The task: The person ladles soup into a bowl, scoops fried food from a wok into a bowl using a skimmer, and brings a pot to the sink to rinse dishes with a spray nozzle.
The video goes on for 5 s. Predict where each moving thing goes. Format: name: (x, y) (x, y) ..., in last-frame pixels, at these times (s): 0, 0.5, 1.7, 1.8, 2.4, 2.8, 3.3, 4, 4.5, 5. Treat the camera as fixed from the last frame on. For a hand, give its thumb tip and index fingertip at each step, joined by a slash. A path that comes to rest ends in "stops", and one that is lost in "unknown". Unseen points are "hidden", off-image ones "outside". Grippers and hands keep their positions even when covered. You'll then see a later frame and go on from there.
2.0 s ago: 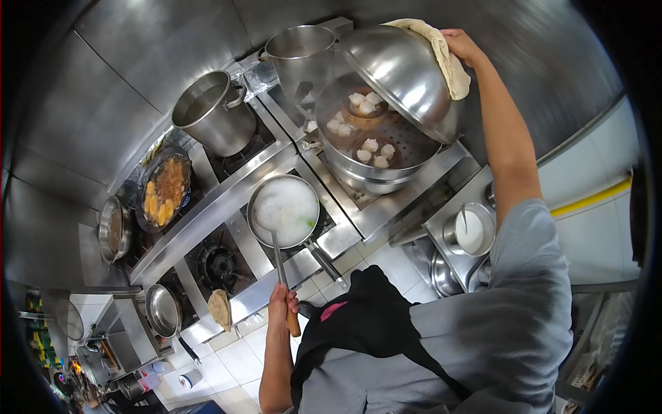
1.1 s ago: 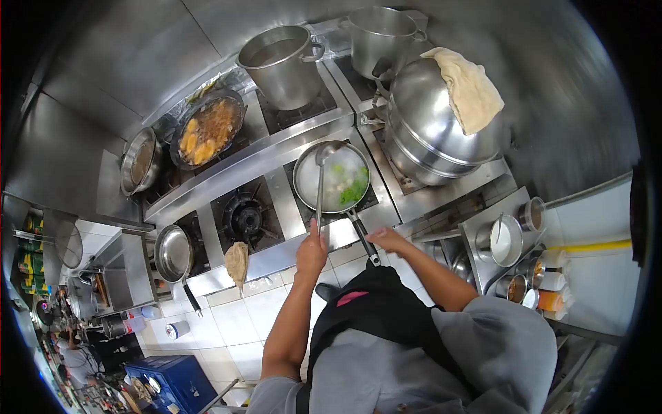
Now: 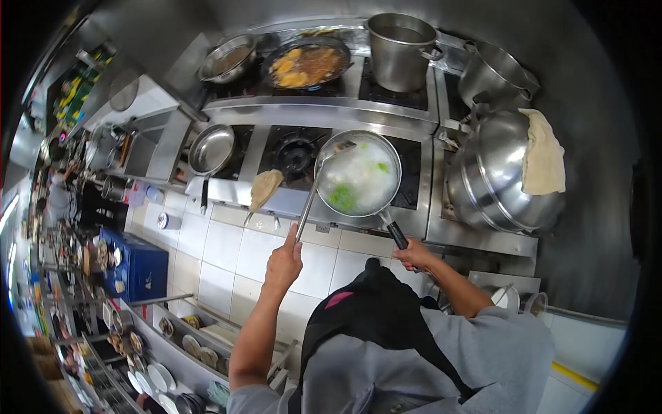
steel ladle with wooden handle: (309, 202) (242, 314) (140, 383) (134, 386) (148, 393) (141, 387) (135, 369) (129, 386) (159, 390) (139, 376)
steel saucepan with black handle: (358, 174) (254, 238) (140, 352) (138, 354) (136, 345) (133, 340) (126, 346) stops
left hand: (300, 246)/(294, 227) (242, 334)/(248, 327) (147, 393)/(147, 392) (140, 397)/(138, 390) (154, 399)/(155, 399) (153, 391)/(149, 393) (139, 375)/(143, 377) (135, 396)/(133, 392) (168, 390)/(170, 393) (146, 383)/(143, 383)
right hand: (392, 256)/(400, 250) (308, 300)/(314, 292) (156, 335)/(154, 329) (153, 338)/(150, 333) (141, 334)/(139, 328) (135, 322)/(133, 317) (131, 327)/(129, 322) stops

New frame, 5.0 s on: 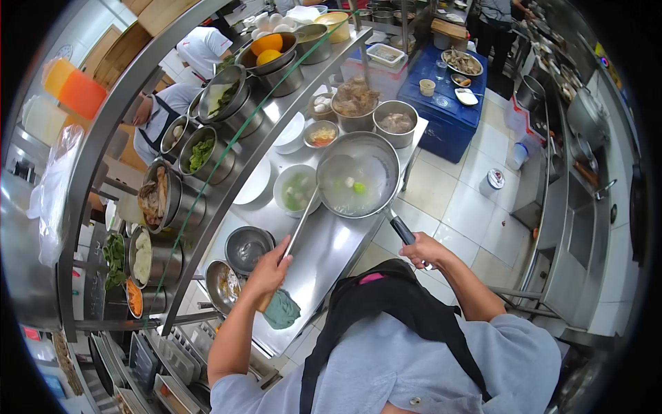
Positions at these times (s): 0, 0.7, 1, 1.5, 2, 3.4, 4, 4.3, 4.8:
steel ladle with wooden handle: (301, 228) (292, 237) (270, 232) (291, 234) (308, 252) (300, 251) (264, 232) (277, 227) (450, 177)
steel saucepan with black handle: (358, 175) (359, 178) (363, 178) (355, 180) (348, 179) (354, 188) (371, 192) (415, 188) (524, 192)
left hand: (289, 258)/(288, 236) (269, 266)/(280, 254) (262, 258)/(266, 248) (279, 275)/(276, 250) (283, 278)/(294, 267) (285, 280)/(289, 263) (260, 261)/(260, 247) (281, 260)/(273, 245) (429, 210)/(430, 201)
right hand: (402, 253)/(409, 248) (399, 257)/(407, 250) (403, 257)/(412, 250) (401, 259)/(408, 254) (391, 260)/(399, 256) (390, 275)/(399, 269) (401, 281)/(409, 277) (440, 277)/(448, 271) (516, 272)/(520, 270)

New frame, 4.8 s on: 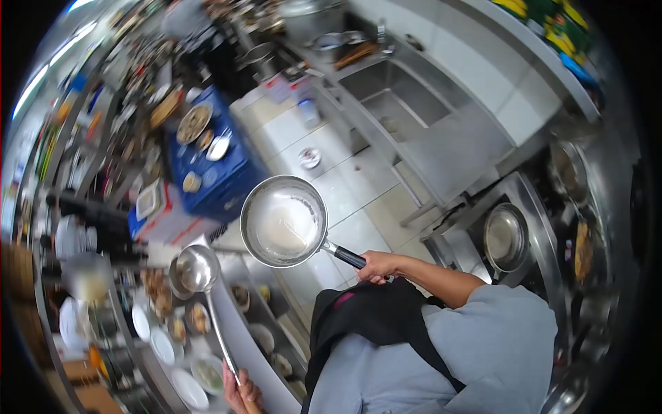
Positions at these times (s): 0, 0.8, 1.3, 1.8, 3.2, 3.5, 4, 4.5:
steel ladle with wooden handle: (217, 326) (353, 59) (353, 66) (350, 78) (484, 248) (524, 331) (536, 356) (535, 356)
steel saucepan with black handle: (284, 221) (412, 98) (391, 92) (401, 97) (522, 331) (529, 359) (541, 360) (541, 360)
left hand: (227, 374)/(226, 359) (347, 72)/(346, 57) (336, 79)/(343, 63) (334, 89)/(341, 76) (453, 254)/(446, 256) (509, 336)/(506, 334) (533, 362)/(527, 362) (530, 348)/(526, 343)
right hand: (360, 281)/(363, 273) (419, 133)/(421, 132) (380, 122)/(385, 125) (379, 122)/(382, 124) (471, 348)/(466, 354) (511, 358)/(506, 363) (527, 366)/(524, 364) (493, 362)/(489, 358)

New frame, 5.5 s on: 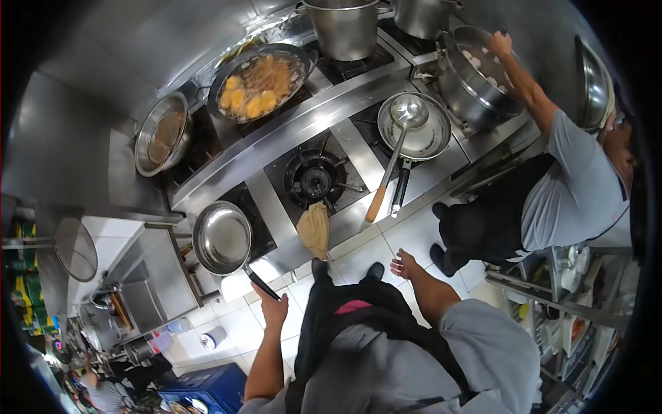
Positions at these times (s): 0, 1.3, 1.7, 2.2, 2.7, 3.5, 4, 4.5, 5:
round mesh skimmer: (165, 136) (192, 77) (236, 67) (231, 86) (244, 72) (233, 75) (249, 80) (263, 74) (261, 78)
left hand: (284, 296)/(251, 283) (183, 160)/(183, 150) (212, 143)/(214, 135) (207, 160)/(207, 150) (207, 133)/(211, 123) (198, 148)/(202, 136) (196, 142)/(203, 134) (204, 149)/(210, 135) (204, 164)/(207, 147)
right hand: (399, 248)/(395, 254) (397, 213)/(391, 213) (397, 215)/(392, 214) (394, 214)/(389, 215) (386, 280)/(384, 284) (401, 297)/(400, 296) (407, 302)/(406, 301) stops

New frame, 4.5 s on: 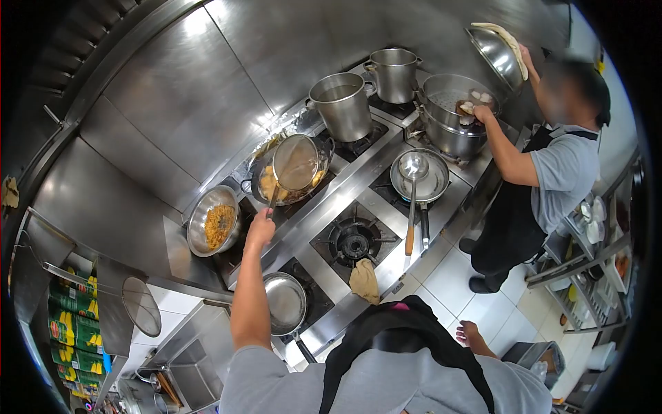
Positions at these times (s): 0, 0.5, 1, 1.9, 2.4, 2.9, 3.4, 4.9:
round mesh skimmer: (296, 162) (296, 165) (282, 159) (271, 173) (281, 172) (275, 176) (278, 175) (282, 162)
left hand: (268, 221)/(270, 211) (272, 230)/(272, 218) (263, 221)/(261, 208) (226, 210)/(232, 203) (229, 216)/(236, 209) (235, 219)/(241, 213) (235, 213)/(241, 208) (245, 210)/(249, 199)

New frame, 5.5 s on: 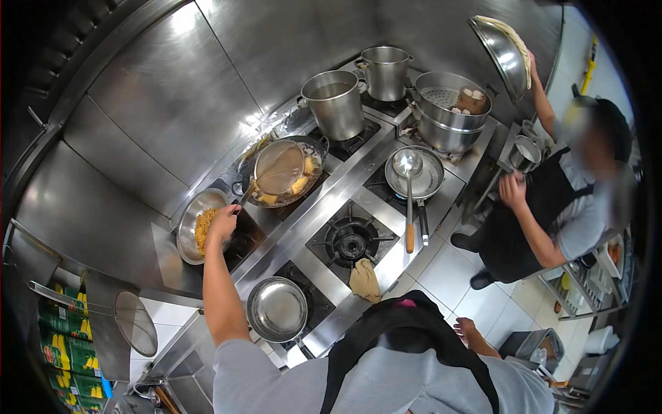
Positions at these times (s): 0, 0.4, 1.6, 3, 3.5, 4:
round mesh skimmer: (279, 168) (255, 170) (265, 181) (276, 173) (238, 154) (245, 164)
left hand: (234, 217)/(239, 209) (221, 215)/(224, 205) (216, 186)/(218, 182) (205, 220)/(213, 209) (212, 219)/(213, 208) (241, 219)/(236, 209)
right hand: (457, 320)/(455, 320) (456, 318)/(454, 318) (452, 321)/(451, 321) (451, 318)/(450, 320) (451, 322)/(454, 314) (460, 374)/(453, 348)

